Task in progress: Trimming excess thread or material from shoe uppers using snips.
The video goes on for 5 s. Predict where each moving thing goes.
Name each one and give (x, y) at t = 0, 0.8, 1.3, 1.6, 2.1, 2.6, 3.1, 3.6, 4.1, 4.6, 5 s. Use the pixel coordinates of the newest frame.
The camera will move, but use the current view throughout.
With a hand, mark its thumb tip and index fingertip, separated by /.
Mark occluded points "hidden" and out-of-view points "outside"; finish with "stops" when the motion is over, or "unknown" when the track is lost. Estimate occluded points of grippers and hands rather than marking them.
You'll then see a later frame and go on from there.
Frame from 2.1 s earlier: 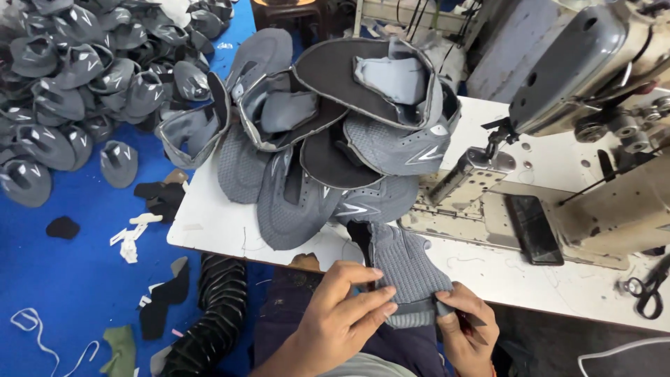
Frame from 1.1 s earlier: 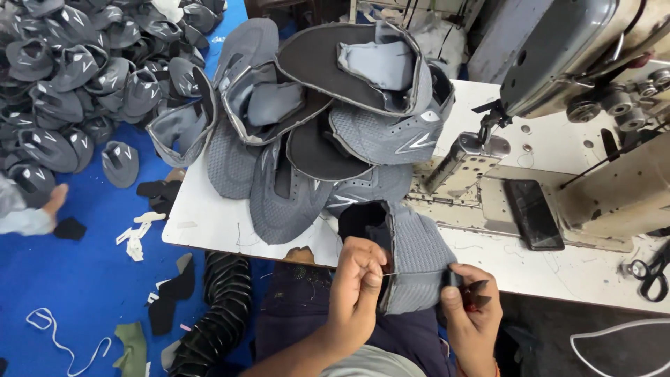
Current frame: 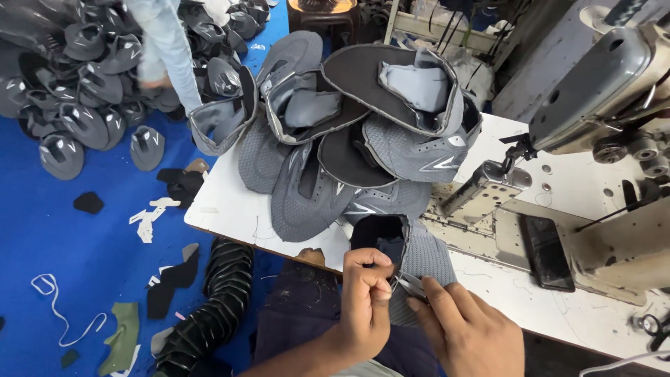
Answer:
red-handled thread snips: (415, 287) (447, 282) (422, 273) (421, 272) (390, 293) (358, 275) (363, 273) (406, 268) (415, 267) (421, 266) (426, 267)
gray shoe upper: (408, 257) (344, 295) (344, 295) (360, 295) (358, 293) (369, 287) (376, 288) (379, 311) (235, 91) (162, 110) (107, 125)
left hand: (386, 283)/(385, 283) (415, 284)/(413, 288) (339, 283)/(334, 266) (347, 273)/(339, 275) (341, 252)/(337, 254) (345, 254)/(339, 257) (338, 257)/(333, 261) (351, 310)/(347, 285) (177, 132)/(171, 135) (324, 161)/(327, 152) (358, 95)/(365, 84)
right hand: (415, 305)/(431, 281) (428, 280)/(437, 268) (411, 271)/(412, 273) (410, 267)/(413, 274) (396, 295)/(405, 280) (357, 291)/(372, 277) (365, 285)/(375, 281) (406, 276)/(415, 263) unknown

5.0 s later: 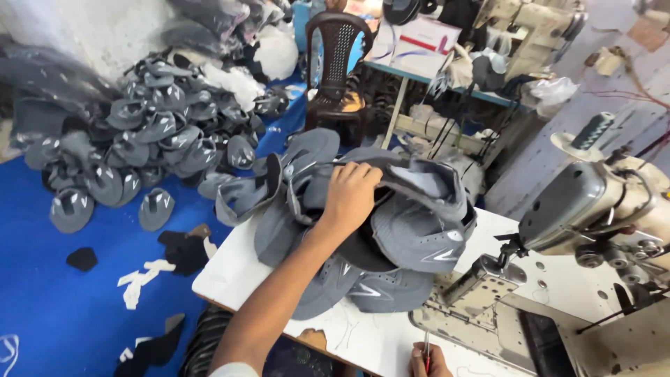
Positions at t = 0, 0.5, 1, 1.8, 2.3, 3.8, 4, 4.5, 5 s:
red-handled thread snips: (426, 354) (435, 353) (420, 366) outside (399, 362) outside outside outside (415, 371)
gray shoe upper: (167, 181) (104, 191) stops
gray shoe upper: (408, 180) (439, 307) (381, 352) (398, 376) (382, 375) (377, 376) outside outside outside
left hand: (373, 182)/(379, 174) (357, 270)/(357, 262) (380, 329)/(375, 309) (381, 354)/(388, 328) (378, 349)/(384, 333) (408, 361)/(407, 362) (404, 363)/(400, 366) (406, 358)/(400, 361) (384, 332)/(383, 328)
right hand: (415, 349)/(416, 347) (423, 344)/(421, 340) (413, 364)/(408, 349) outside (397, 372)/(413, 367) outside outside outside outside

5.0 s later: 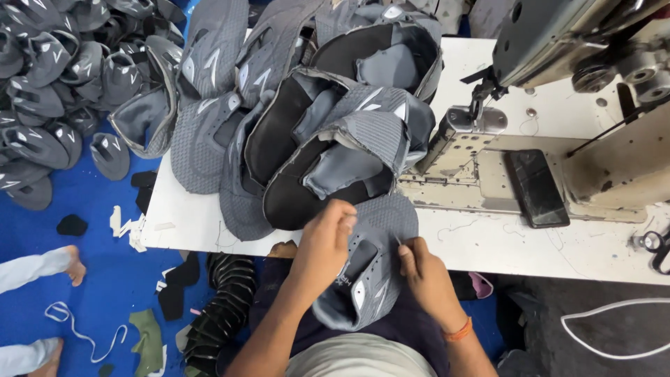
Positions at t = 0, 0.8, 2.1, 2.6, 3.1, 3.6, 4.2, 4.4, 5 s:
red-handled thread snips: (400, 243) (402, 238) hidden (411, 247) (377, 265) (374, 268) (369, 263) stops
gray shoe upper: (366, 267) (358, 265) (350, 249) (350, 251) (348, 255) (350, 253) (351, 254) (349, 255) (346, 261)
left hand: (357, 222)/(355, 219) (260, 221)/(254, 220) (376, 274)/(368, 264) (368, 253)/(366, 245) (362, 244)/(359, 240) (368, 247)/(363, 244) (365, 244)/(363, 243) (366, 238)/(362, 238) (348, 239)/(358, 232)
right hand: (401, 249)/(405, 250) (404, 243)/(403, 246) (436, 226)/(438, 216) (412, 258)/(411, 256) (377, 279)/(391, 265) (374, 281)/(385, 267) (370, 270)/(380, 265) stops

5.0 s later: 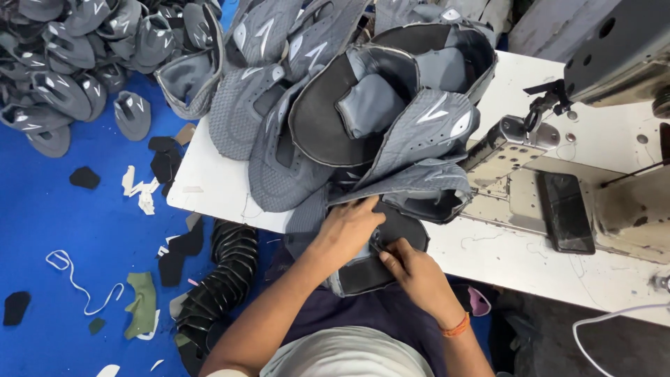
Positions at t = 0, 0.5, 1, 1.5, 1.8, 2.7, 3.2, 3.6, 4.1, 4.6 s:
red-handled thread snips: (380, 247) (379, 239) hidden hidden hidden (396, 272) (401, 220) (413, 212) (402, 212) (315, 262)
gray shoe upper: (361, 243) (360, 244) (358, 241) (351, 242) (350, 241) (294, 239) (300, 196) (308, 202) (308, 207) (254, 196)
left hand: (368, 222)/(378, 217) (370, 223)/(376, 219) (321, 213)/(331, 209) (337, 264)/(330, 254) (324, 260)/(329, 254) (300, 280)/(277, 240) (310, 318)/(320, 297) (237, 256)/(229, 217) (258, 262)/(266, 247) (240, 260)/(230, 232)
right hand: (382, 255)/(389, 250) (381, 248)/(393, 244) (381, 243)/(391, 239) (378, 243)/(390, 238) (378, 242)/(390, 238) (374, 269)/(369, 245) (373, 227)/(373, 204) (390, 219)/(391, 206) (379, 217)/(374, 205) (334, 264)/(321, 253)

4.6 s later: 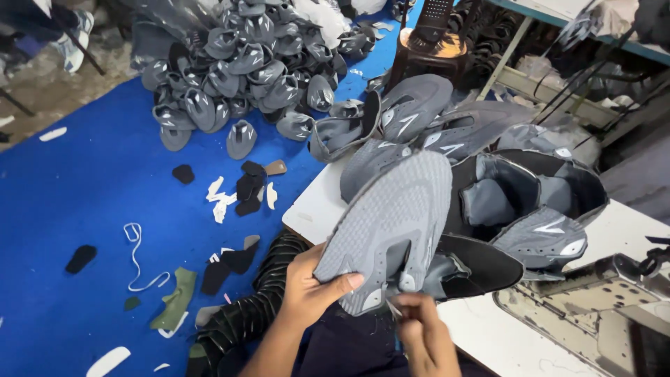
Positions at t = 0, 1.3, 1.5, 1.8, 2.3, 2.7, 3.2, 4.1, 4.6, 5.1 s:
red-handled thread snips: (395, 309) (382, 303) (378, 306) (378, 310) (400, 308) (383, 311) (386, 306) (394, 316) (382, 310) (390, 315)
gray shoe upper: (387, 230) (378, 237) (379, 238) (381, 244) (382, 240) (392, 252) (391, 249) (391, 260) (385, 243) (393, 259)
left hand: (358, 277)/(354, 251) (341, 283)/(343, 253) (338, 287)/(342, 258) (336, 290)/(346, 264) (333, 287)/(343, 258) (344, 296)/(352, 270) (345, 298)/(354, 273) (345, 303)/(354, 281) (340, 292)/(348, 268) (348, 304)/(355, 276)
right hand: (415, 319)/(401, 304) (395, 310)/(378, 321) (394, 312)/(379, 326) (393, 319)/(380, 329) (413, 320)/(390, 322) (389, 324)/(383, 315) (390, 320)/(391, 309) (404, 329)/(396, 321) (385, 323)/(386, 310) (398, 326)/(392, 319)

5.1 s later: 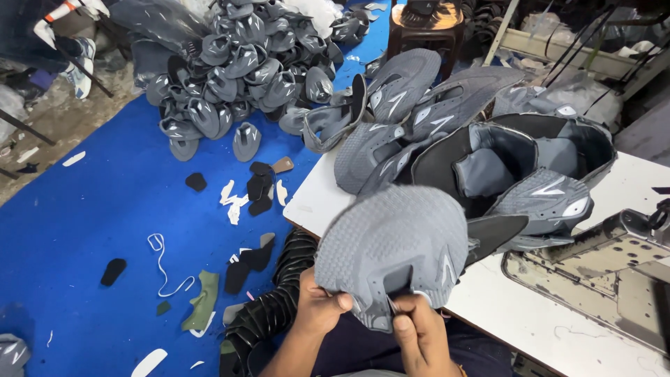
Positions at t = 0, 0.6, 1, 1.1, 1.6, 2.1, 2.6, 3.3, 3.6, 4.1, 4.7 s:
red-handled thread snips: (394, 307) (382, 297) (385, 299) (387, 301) (407, 312) (438, 313) (423, 314) (434, 306) (397, 300) (399, 299) (406, 299)
gray shoe upper: (390, 251) (371, 223) (385, 237) (388, 240) (407, 263) (358, 216) (416, 267) (402, 292) (396, 293) stops
left hand: (347, 300)/(355, 271) (326, 274)/(329, 246) (338, 289)/(347, 257) (341, 291)/(351, 263) (355, 302)/(364, 274) (315, 252)/(317, 237) (361, 277)/(349, 246) (353, 289)/(362, 278) (353, 280)/(359, 284) (356, 289)/(362, 289) (354, 299)/(362, 293)
right hand: (402, 317)/(396, 311) (388, 313)/(385, 304) (392, 312)/(387, 301) (393, 310)/(389, 300) (416, 324)/(405, 319) (450, 335)/(427, 317) (392, 310)/(414, 294) (416, 307)/(425, 286) (400, 313)/(411, 293) (405, 311)/(412, 296) (400, 313)/(407, 302)

